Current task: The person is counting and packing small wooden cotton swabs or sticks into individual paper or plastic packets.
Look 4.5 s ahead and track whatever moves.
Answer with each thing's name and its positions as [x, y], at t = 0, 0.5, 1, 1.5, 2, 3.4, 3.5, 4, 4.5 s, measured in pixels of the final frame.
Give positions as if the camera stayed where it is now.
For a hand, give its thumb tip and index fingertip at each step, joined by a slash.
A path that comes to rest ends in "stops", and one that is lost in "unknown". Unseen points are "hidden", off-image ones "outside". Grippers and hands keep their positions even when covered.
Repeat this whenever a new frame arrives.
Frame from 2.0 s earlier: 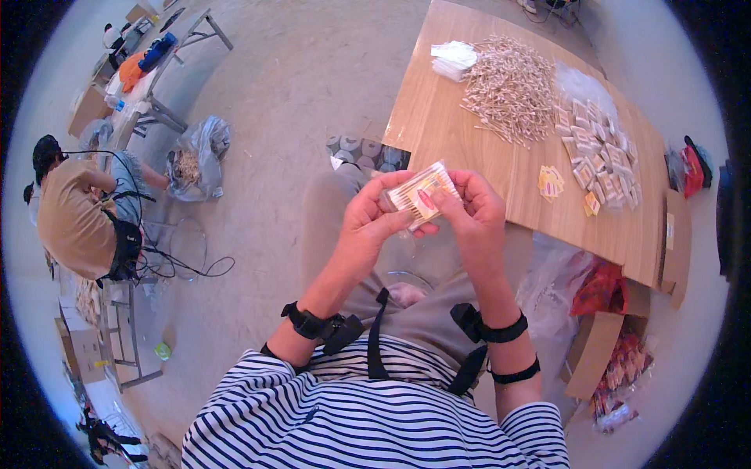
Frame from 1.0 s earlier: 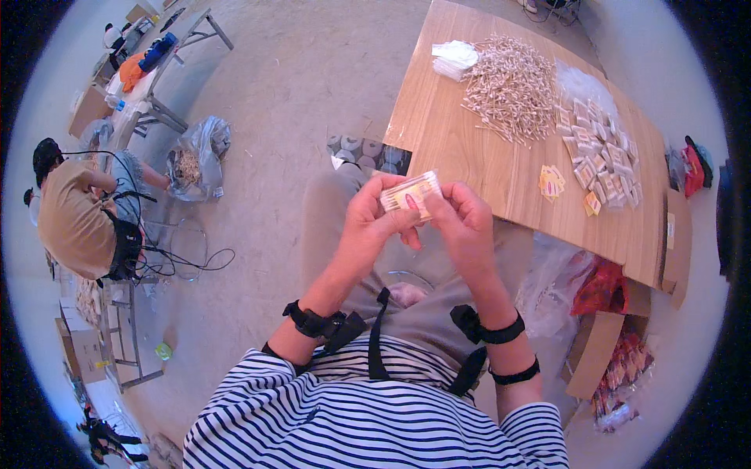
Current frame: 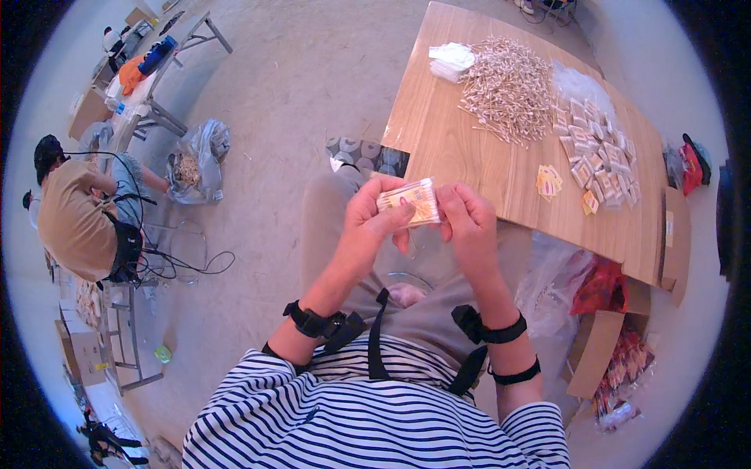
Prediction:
filled cotton swab packet with yellow label: [410, 204] [415, 206] [412, 210] [414, 207] [418, 206] [426, 193] stops
left hand: [412, 206]/[411, 192] [413, 201]/[414, 191] [411, 201]/[414, 200] [420, 210]/[418, 200] [419, 202]/[421, 197] [399, 190]/[411, 181] [407, 199]/[419, 188] [429, 215]/[433, 187] [426, 212]/[429, 182]
right hand: [437, 193]/[434, 207] [441, 188]/[437, 199] [430, 199]/[430, 204] [432, 198]/[433, 204] [425, 206]/[431, 209] [438, 191]/[441, 189] [444, 186]/[447, 184] [434, 197]/[438, 193] [442, 197]/[444, 194]

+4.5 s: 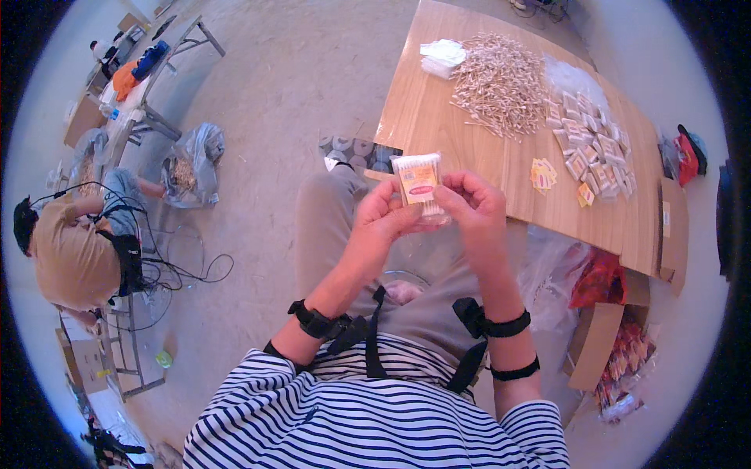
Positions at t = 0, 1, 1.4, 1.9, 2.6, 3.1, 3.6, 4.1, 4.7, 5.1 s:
filled cotton swab packet with yellow label: [420, 185] [419, 186] [418, 192] [417, 196] [476, 202] [591, 158] [589, 153] [589, 153] hidden hidden
small empty clear plastic bag: hidden hidden hidden hidden hidden hidden hidden [426, 47] [373, 162] [363, 201]
left hand: [419, 207]/[422, 178] [417, 208]/[420, 179] [412, 197]/[421, 183] [416, 202]/[420, 188] [412, 224]/[411, 215] [414, 184]/[412, 179] [407, 70]/[411, 56] [416, 50]/[417, 42] [339, 160]/[352, 145] [360, 208]/[360, 193]
right hand: [434, 191]/[436, 189] [437, 191]/[438, 191] [424, 200]/[432, 200] [429, 199]/[432, 195] [491, 196]/[489, 202] [581, 168]/[577, 180] [505, 213]/[509, 221] [507, 213]/[510, 221] [395, 179]/[396, 185] [362, 196]/[370, 199]

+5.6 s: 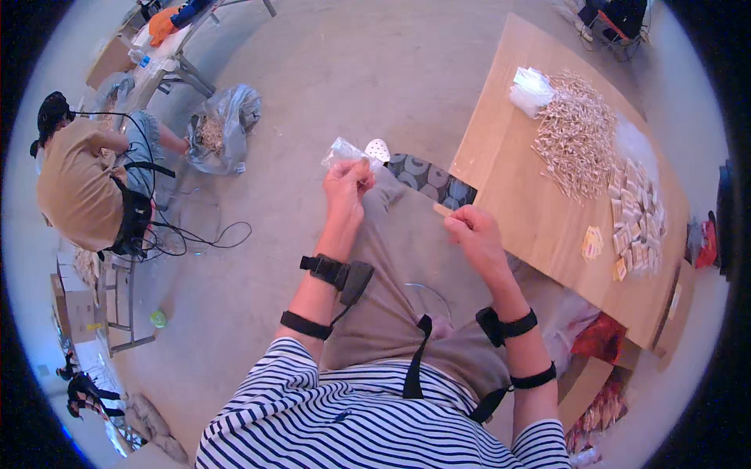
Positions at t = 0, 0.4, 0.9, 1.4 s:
small empty clear plastic bag: [345, 156] [358, 151] [373, 150] [409, 174]
left hand: [365, 161]/[361, 166] [377, 152]/[371, 158] [388, 158]/[380, 158] [419, 175]/[405, 168]
right hand: [447, 222]/[452, 227] [462, 219]/[463, 223] stops

